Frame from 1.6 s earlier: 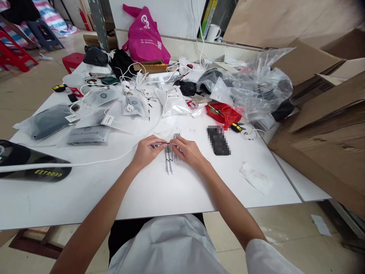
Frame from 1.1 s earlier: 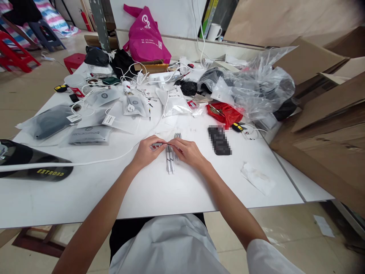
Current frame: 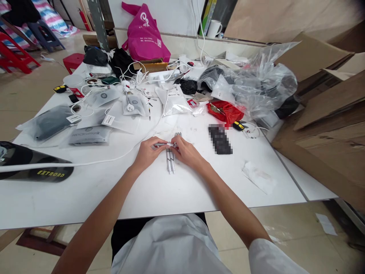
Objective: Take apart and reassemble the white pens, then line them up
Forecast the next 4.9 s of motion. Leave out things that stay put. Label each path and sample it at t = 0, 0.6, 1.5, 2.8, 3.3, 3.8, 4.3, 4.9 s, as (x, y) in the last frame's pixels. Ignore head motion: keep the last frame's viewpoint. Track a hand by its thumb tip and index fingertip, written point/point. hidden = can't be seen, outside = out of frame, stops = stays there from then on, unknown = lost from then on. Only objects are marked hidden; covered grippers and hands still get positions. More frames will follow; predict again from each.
white pen with grey grip: (167, 145) (168, 141) (168, 139) (169, 140) (169, 140) (171, 140) (174, 135) (179, 136)
left hand: (170, 145)/(168, 144) (167, 143)/(166, 136) (162, 137)/(161, 136) (166, 141)/(164, 138) (167, 142)/(165, 140) (164, 140)/(164, 137) (167, 141)/(167, 137) (171, 144)/(169, 141)
right hand: (171, 147)/(170, 145) (173, 145)/(171, 144) (175, 143)/(172, 140) (175, 143)/(173, 141) (174, 144)/(172, 142) (175, 142)/(174, 141) (189, 129)/(187, 130) (187, 130)/(187, 134)

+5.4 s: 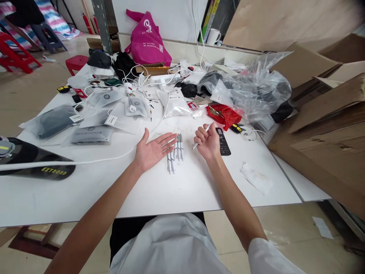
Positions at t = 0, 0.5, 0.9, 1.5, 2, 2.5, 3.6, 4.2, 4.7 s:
white pen with grey grip: (202, 139) (207, 138) (207, 138) (207, 139) (187, 143) (187, 139) (186, 141) (183, 142) (197, 125)
white pen with grey grip: (172, 159) (172, 159) (172, 159) (172, 159) (172, 159) (172, 159) (172, 159) (174, 148) (178, 148)
left hand: (150, 126)/(174, 134) (158, 133)/(164, 132) (160, 134)/(164, 133) (171, 147)/(170, 143) (262, 207)/(270, 190) (262, 193)/(270, 192) (174, 156)/(170, 151) (177, 153)/(174, 154) (270, 184)/(266, 156)
right hand: (215, 119)/(208, 131) (222, 123)/(216, 135) (221, 122)/(215, 134) (231, 130)/(215, 137) (181, 152)/(183, 142) (182, 152)/(183, 143) (185, 152)/(184, 146) (185, 154)/(184, 149) (198, 128)/(190, 134)

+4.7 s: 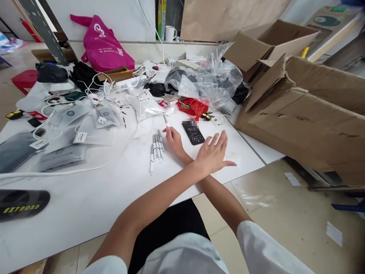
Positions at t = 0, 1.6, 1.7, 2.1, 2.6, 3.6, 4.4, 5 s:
white pen with grey grip: (167, 124) (155, 130) (155, 130) (152, 136) (151, 138) (148, 141) (153, 140) (179, 138)
left hand: (234, 160)/(228, 138) (226, 151)/(221, 154) (226, 153)/(221, 154) (227, 158)/(222, 158) (172, 146)/(175, 140) (140, 141)/(137, 137) (150, 148)/(148, 146) (148, 147)/(148, 147)
right hand: (168, 127)/(164, 134) (158, 137)/(157, 133) (158, 137)/(157, 134) (154, 141)/(153, 137) unknown

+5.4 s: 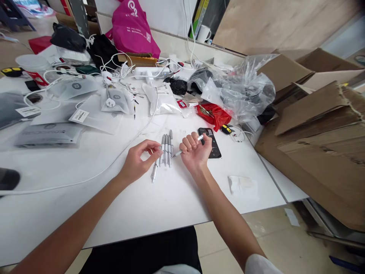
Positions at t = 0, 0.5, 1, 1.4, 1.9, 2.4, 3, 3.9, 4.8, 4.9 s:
white pen with grey grip: (189, 145) (163, 138) (154, 141) (154, 144) (143, 135) (145, 138) (148, 137) (146, 135) (149, 136) (151, 137)
left hand: (163, 153)/(161, 148) (151, 139)/(151, 143) (146, 135)/(149, 129) (153, 140)/(152, 137) (136, 129)/(135, 131) (136, 131)/(138, 132) (144, 133)/(148, 131) (140, 130)/(139, 133) (138, 128)/(143, 131) (142, 131)/(147, 133)
right hand: (204, 131)/(199, 143) (179, 131)/(172, 138) (162, 143)/(153, 143) (158, 150)/(155, 145) (192, 145)/(200, 135) (183, 142)/(190, 131) (158, 142)/(155, 141) (162, 144)/(158, 138) (164, 143)/(162, 142) (163, 143)/(162, 143)

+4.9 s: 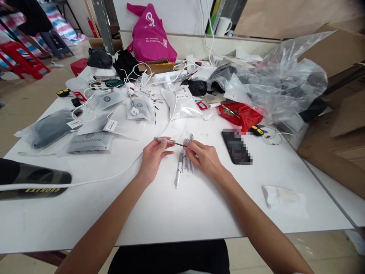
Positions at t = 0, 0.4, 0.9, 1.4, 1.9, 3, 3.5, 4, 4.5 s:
white pen with grey grip: (174, 143) (179, 150) (179, 151) (178, 149) (179, 150) (182, 146) (219, 144) (223, 144) (202, 145)
left hand: (167, 138)/(170, 139) (181, 149)/(181, 148) (182, 151)/(180, 149) (180, 149)/(178, 148) (180, 149)/(178, 148) (179, 149)/(178, 146) (174, 145)/(176, 148) (177, 147)/(176, 152) (191, 164)/(186, 148)
right hand: (186, 149)/(184, 148) (182, 154)/(183, 149) (182, 154)/(181, 151) (183, 153)/(181, 150) (182, 154)/(180, 151) (191, 143)/(189, 146) (236, 122)/(228, 139) (242, 125)/(232, 143) (226, 128)/(211, 142)

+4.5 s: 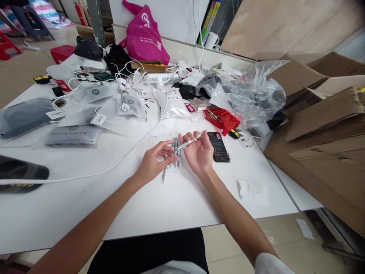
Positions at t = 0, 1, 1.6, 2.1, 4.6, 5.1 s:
white pen with grey grip: (189, 142) (162, 142) (167, 139) (168, 141) (161, 149) (162, 147)
left hand: (178, 158)/(174, 145) (168, 147)/(170, 142) (158, 136)/(162, 135) (158, 136)/(162, 136) (156, 137)/(156, 136) (157, 139)/(157, 137)
right hand: (210, 127)/(197, 140) (211, 163)/(222, 155) (210, 162)/(223, 152) (207, 159)/(217, 148) unknown

